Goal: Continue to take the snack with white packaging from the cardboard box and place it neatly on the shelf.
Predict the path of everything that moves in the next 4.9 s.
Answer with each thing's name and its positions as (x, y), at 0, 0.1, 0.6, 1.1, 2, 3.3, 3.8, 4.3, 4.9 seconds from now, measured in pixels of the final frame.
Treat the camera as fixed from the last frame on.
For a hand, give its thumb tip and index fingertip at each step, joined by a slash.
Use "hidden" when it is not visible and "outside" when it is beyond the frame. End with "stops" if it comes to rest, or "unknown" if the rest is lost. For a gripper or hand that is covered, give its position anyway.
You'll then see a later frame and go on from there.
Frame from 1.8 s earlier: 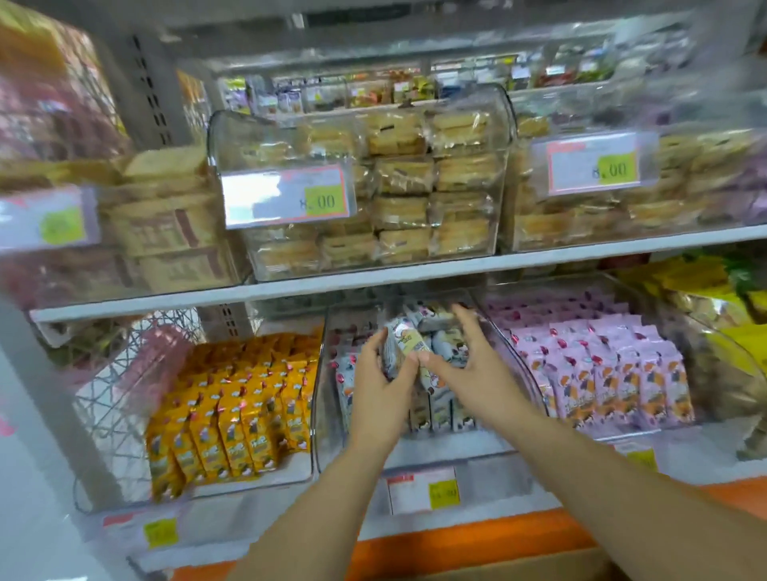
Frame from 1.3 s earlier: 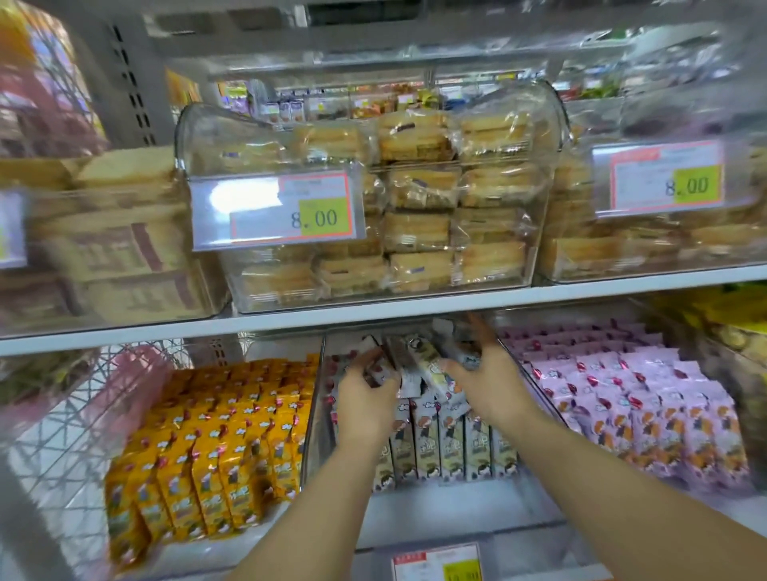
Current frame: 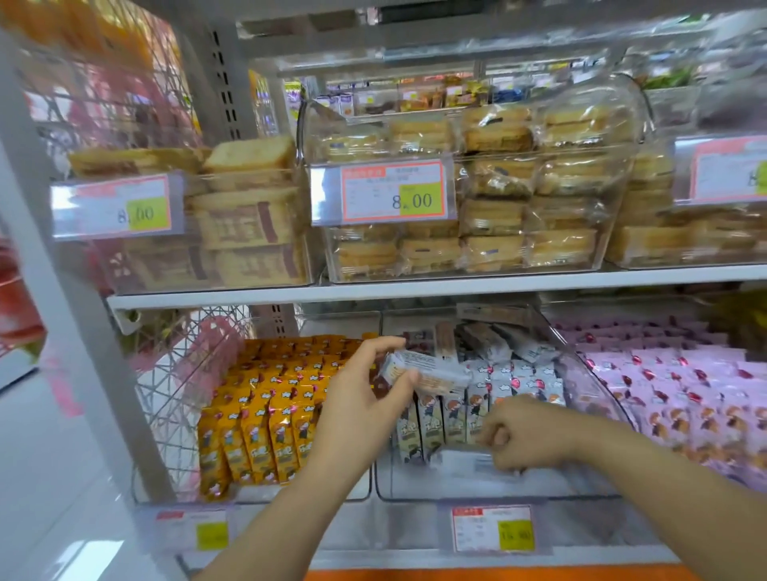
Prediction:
white snack packet: (425, 371) (419, 367) (505, 388) (500, 407) (539, 433) (532, 446) stops
white snack packet: (470, 462) (498, 437) (544, 359) (576, 372) (556, 435) (554, 447) stops
white snack packet: (446, 341) (446, 341) (446, 341) (446, 341) (446, 341) (453, 372) (482, 391) (467, 401) (472, 428)
white snack packet: (485, 341) (485, 341) (485, 341) (485, 341) (485, 341) (554, 372) (525, 361) (498, 397) (499, 429)
left hand: (418, 368)/(413, 340) (412, 360)/(398, 322) (533, 402)/(537, 374) (492, 383)/(484, 348) (545, 409)/(542, 375) (443, 372)/(431, 356) (483, 412)/(471, 387) (482, 396)/(467, 392) (497, 411)/(487, 377)
right hand: (498, 455)/(483, 451) (526, 438)/(512, 440) (546, 383)/(529, 371) (579, 386)/(577, 353) (558, 378)/(544, 353) (558, 359)/(581, 332) (526, 385)/(540, 353) (504, 428)/(504, 394) (540, 405)/(532, 384)

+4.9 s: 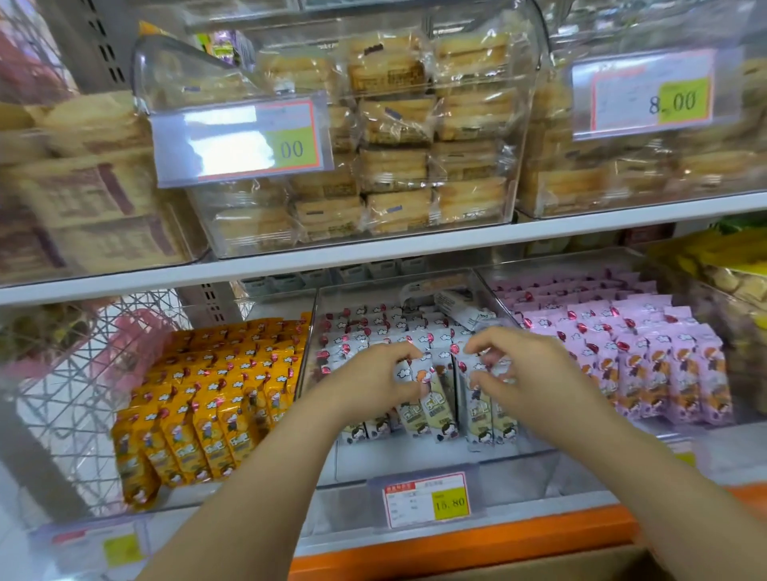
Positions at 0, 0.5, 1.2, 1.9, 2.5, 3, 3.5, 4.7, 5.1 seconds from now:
white snack packet: (410, 401) (429, 408) (423, 407) (423, 407) hidden hidden hidden hidden hidden
white snack packet: (436, 399) (453, 401) (451, 401) (451, 401) hidden hidden hidden hidden hidden
white snack packet: (431, 285) (431, 285) (420, 291) (383, 341) (349, 348) (379, 364) (366, 417) (390, 392) hidden
white snack packet: (463, 310) (463, 310) (459, 307) (456, 331) (407, 346) (409, 360) (393, 409) (419, 380) hidden
white snack packet: hidden hidden hidden hidden (426, 445) (426, 445) (426, 445) (447, 450) (430, 443)
left hand: (431, 382)/(423, 347) (454, 396)/(439, 345) (417, 301)/(408, 283) (387, 310)/(360, 305) (357, 320)/(338, 319) (397, 389)/(391, 349) (366, 379)/(362, 341) (432, 456)/(461, 449) (426, 445)/(433, 439)
right hand: (470, 371)/(460, 351) (487, 343)/(477, 336) (468, 319)/(461, 296) (475, 351)/(463, 338) (408, 366)/(410, 316) (400, 367)/(394, 346) (389, 386)/(391, 345) (466, 430)/(448, 447) (443, 443)/(426, 432)

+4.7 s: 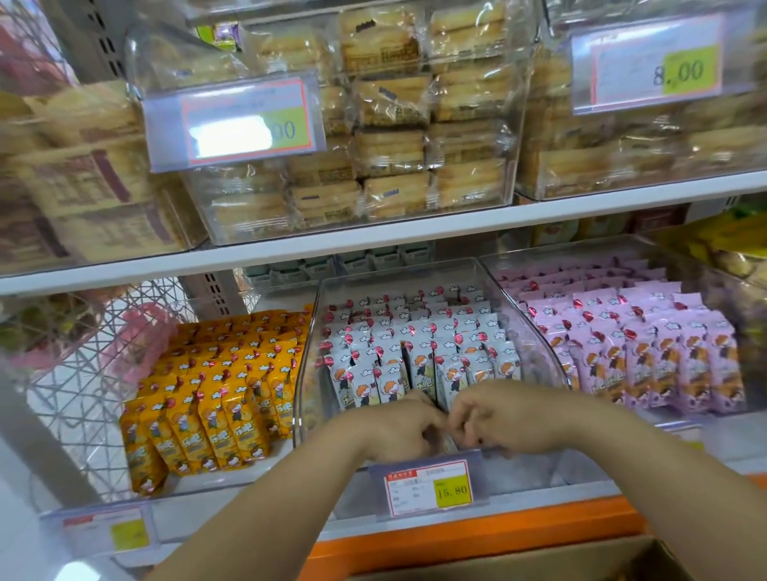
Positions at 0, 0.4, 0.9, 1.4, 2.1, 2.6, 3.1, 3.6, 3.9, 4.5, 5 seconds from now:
white snack packet: (448, 438) (432, 432) (424, 389) (421, 394) (417, 409) hidden hidden hidden hidden hidden hidden
left hand: (434, 445)/(463, 438) (428, 434)/(435, 428) (424, 375)/(417, 337) (413, 377)/(430, 343) outside/(492, 573) outside outside outside outside outside outside
right hand: (468, 419)/(450, 435) (445, 432)/(427, 420) (441, 396)/(419, 349) (459, 406)/(435, 398) outside outside outside outside outside outside outside

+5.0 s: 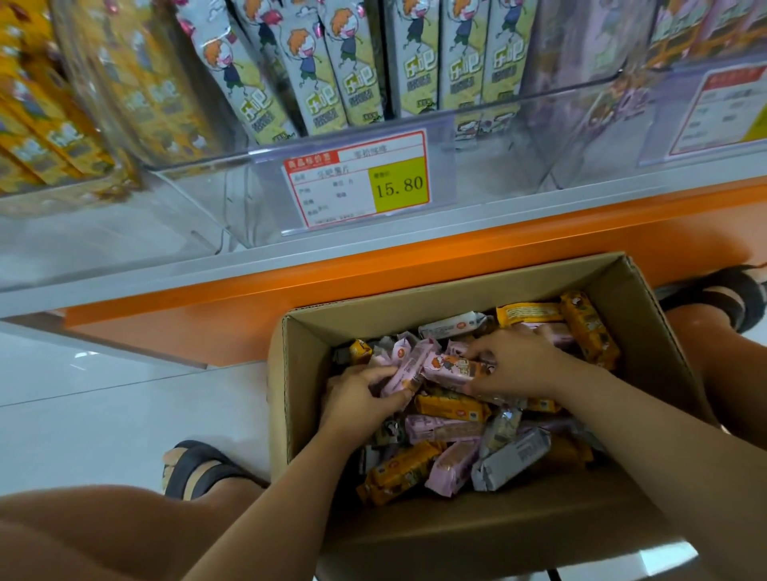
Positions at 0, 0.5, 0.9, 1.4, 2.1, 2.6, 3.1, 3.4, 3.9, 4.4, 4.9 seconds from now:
pink snack packet: (409, 368) (420, 364) (428, 361) (424, 350) (473, 361) hidden outside outside outside outside outside
pink snack packet: (453, 370) (463, 354) (454, 355) (447, 354) (543, 365) hidden hidden outside outside outside hidden
pink snack packet: (395, 355) (396, 364) (405, 364) (410, 386) (435, 377) hidden outside hidden hidden hidden hidden
left hand: (411, 389)/(401, 361) (426, 388)/(393, 353) (431, 378)/(410, 339) (428, 371)/(412, 334) (496, 396)/(471, 314) unknown
right hand: (460, 380)/(458, 348) (464, 375)/(470, 332) (434, 390)/(439, 336) (428, 378)/(436, 334) (482, 417)/(519, 326) unknown

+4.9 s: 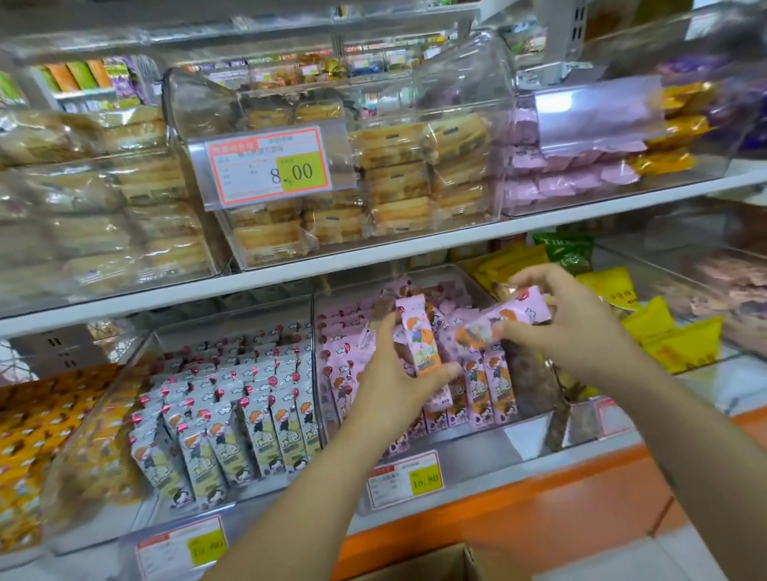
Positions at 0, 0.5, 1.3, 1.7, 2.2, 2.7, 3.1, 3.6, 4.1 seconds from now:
pink snack packet: (419, 341) (483, 385) hidden hidden hidden hidden hidden hidden hidden
pink snack packet: (503, 319) (511, 383) hidden hidden hidden hidden hidden hidden hidden
pink snack packet: hidden (379, 325) (384, 317) (393, 316) (430, 366) (446, 393) (439, 401) (436, 399) hidden
pink snack packet: (426, 310) (426, 310) (423, 308) (429, 299) (460, 367) (475, 388) (464, 396) (462, 397) hidden
pink snack packet: hidden hidden hidden hidden (417, 299) (417, 299) (417, 299) (412, 298) (365, 310)
left hand: (461, 361)/(402, 303) (491, 405)/(466, 388) (389, 333)/(376, 317) (391, 331)/(379, 302) (445, 373)/(437, 367) (456, 410)/(433, 390) (443, 404)/(421, 389) (401, 369)/(402, 352) (364, 302)/(344, 294)
right hand: (491, 322)/(507, 283) (500, 362)/(476, 339) (420, 322)/(440, 298) (437, 318)/(444, 285) (443, 373)/(442, 349) (456, 374)/(436, 342) (458, 377)/(445, 343) (424, 317)/(416, 297) (395, 343)/(371, 331)

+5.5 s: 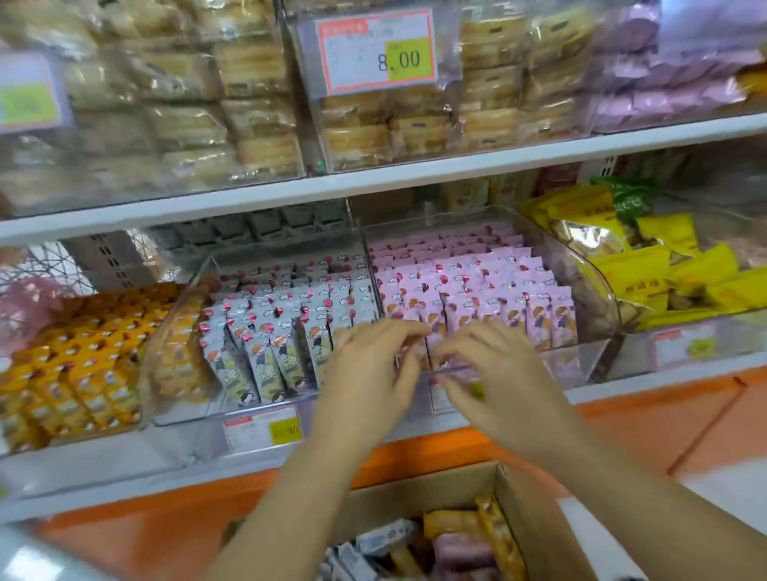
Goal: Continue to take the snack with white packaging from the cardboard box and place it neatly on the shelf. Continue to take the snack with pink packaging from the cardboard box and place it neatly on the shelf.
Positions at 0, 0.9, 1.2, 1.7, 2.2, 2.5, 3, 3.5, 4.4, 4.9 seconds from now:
bunch of white snack packets: hidden outside outside (334, 579) (336, 580) (337, 580) (335, 580) (330, 579) (331, 572) outside
left hand: (418, 343)/(429, 329) outside outside outside outside/(326, 569) outside/(316, 557) outside/(315, 554) outside/(321, 555) (317, 579)/(316, 541) outside/(297, 512)
right hand: (439, 372)/(429, 354) outside/(416, 580) outside/(377, 564) outside/(381, 519) (359, 571)/(402, 517) (373, 540)/(387, 542) (333, 569)/(353, 552) (333, 578)/(355, 544) (328, 572)/(346, 530) outside/(334, 519)

